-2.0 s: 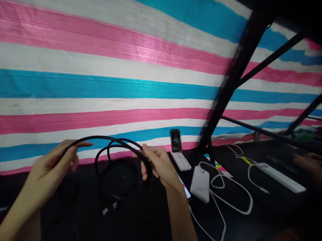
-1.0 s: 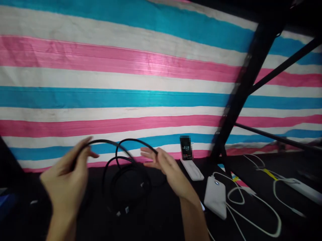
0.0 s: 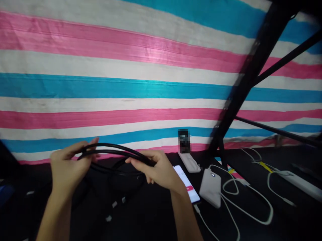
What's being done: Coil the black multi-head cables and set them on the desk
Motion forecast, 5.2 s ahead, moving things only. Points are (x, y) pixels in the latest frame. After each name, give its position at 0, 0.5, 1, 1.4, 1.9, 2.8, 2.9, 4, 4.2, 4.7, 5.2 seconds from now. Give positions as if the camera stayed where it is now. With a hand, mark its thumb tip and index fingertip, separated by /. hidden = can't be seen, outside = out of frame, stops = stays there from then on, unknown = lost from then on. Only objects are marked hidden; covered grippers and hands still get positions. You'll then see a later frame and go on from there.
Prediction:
black multi-head cable: (116, 159) (113, 148) (147, 129) (126, 134) (131, 149) (144, 135) (145, 133) (131, 146) (120, 140) (137, 141) (116, 137)
left hand: (97, 144)/(97, 150) (99, 137)/(82, 157) (128, 141)/(124, 139) (109, 136)/(102, 155) (122, 142)/(119, 146) (117, 160)/(112, 150) (119, 161)/(117, 157) (123, 140)/(123, 148) (101, 133)/(105, 141) (120, 138)/(113, 149) (106, 145)/(98, 157)
right hand: (131, 162)/(125, 162) (136, 140)/(140, 159) (168, 136)/(162, 157) (144, 137)/(142, 143) (136, 146)/(134, 149) (166, 131)/(162, 136) (171, 130)/(164, 136) (140, 143)/(139, 138) (135, 139)/(130, 137) (156, 132)/(149, 137) (121, 202)/(120, 141)

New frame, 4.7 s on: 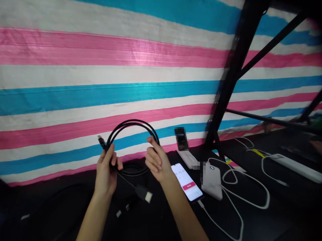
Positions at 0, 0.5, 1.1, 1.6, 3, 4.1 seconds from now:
black multi-head cable: (132, 147) (110, 146) (130, 137) (119, 162) (127, 182) (127, 182)
black multi-head cable: (55, 213) (55, 213) (55, 213) (55, 213) (53, 225) hidden
left hand: (115, 145)/(110, 158) (102, 154)/(95, 169) (122, 148)/(117, 149) (114, 168)/(114, 173) (28, 234)/(29, 221) outside
right hand: (151, 135)/(145, 141) (123, 214)/(116, 150) (148, 136)/(147, 154) (130, 157)/(130, 153) (154, 162)/(159, 166) (126, 208)/(124, 180)

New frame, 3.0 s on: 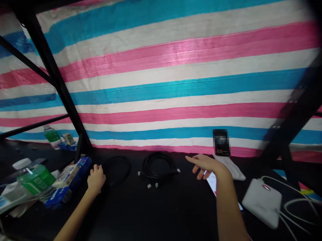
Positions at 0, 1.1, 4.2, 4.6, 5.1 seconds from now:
black multi-head cable: (114, 172) (111, 165) (154, 149) (158, 146) (168, 142)
left hand: (102, 172)/(102, 166) (105, 161)/(98, 153) (144, 131)/(140, 127) (150, 131)/(149, 130) (161, 134)/(145, 116)
right hand: (185, 156)/(189, 162) (158, 178)/(157, 161) (178, 131)/(164, 138) (167, 141)/(166, 137) (179, 138)/(172, 131)

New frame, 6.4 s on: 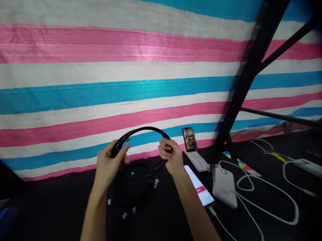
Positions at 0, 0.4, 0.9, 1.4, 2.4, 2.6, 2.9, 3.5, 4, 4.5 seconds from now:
black multi-head cable: (142, 151) (141, 153) (127, 165) (126, 142) (137, 149) (139, 150) (132, 163) (137, 172) (151, 167) (147, 169)
left hand: (129, 143)/(129, 139) (119, 146)/(122, 141) (86, 167)/(81, 174) (37, 155)/(34, 168) (133, 158)/(112, 126) (129, 146)/(110, 125) (120, 148)/(114, 140) (123, 149)/(125, 152) (139, 168)/(138, 180) (129, 181)/(131, 194)
right hand: (163, 137)/(165, 146) (164, 133)/(156, 137) (171, 130)/(162, 132) (223, 126)/(212, 127) (146, 155)/(141, 143) (153, 159)/(145, 159) (153, 161)/(145, 159) (147, 154)/(143, 157) (170, 160)/(170, 154) (173, 157)/(174, 151)

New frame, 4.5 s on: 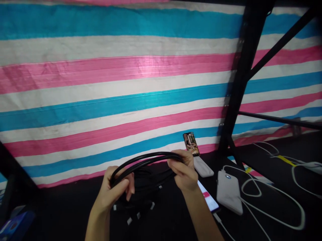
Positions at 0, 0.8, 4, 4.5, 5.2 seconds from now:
black multi-head cable: (146, 170) (135, 157) (137, 162) (136, 156) (137, 168)
left hand: (131, 179)/(133, 192) (117, 158)/(119, 166) unknown
right hand: (168, 160)/(168, 154) (161, 153)/(153, 153) (186, 134)/(178, 130) (200, 131)/(194, 130) (152, 153)/(145, 151)

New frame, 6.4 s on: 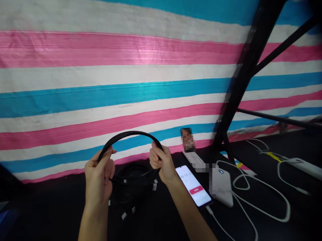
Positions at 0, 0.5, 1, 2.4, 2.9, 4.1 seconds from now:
black multi-head cable: (131, 157) (144, 145) (141, 143) (137, 152) (155, 157) (145, 152)
left hand: (113, 148)/(115, 151) (131, 145)/(131, 147) (128, 146)/(130, 148) (120, 152)/(110, 165) (144, 153)/(143, 160) (136, 159)/(131, 162)
right hand: (152, 142)/(157, 160) (162, 148)/(162, 162) (160, 146)/(160, 164) (163, 137)/(163, 144) (175, 140)/(181, 145) (163, 139)/(158, 147)

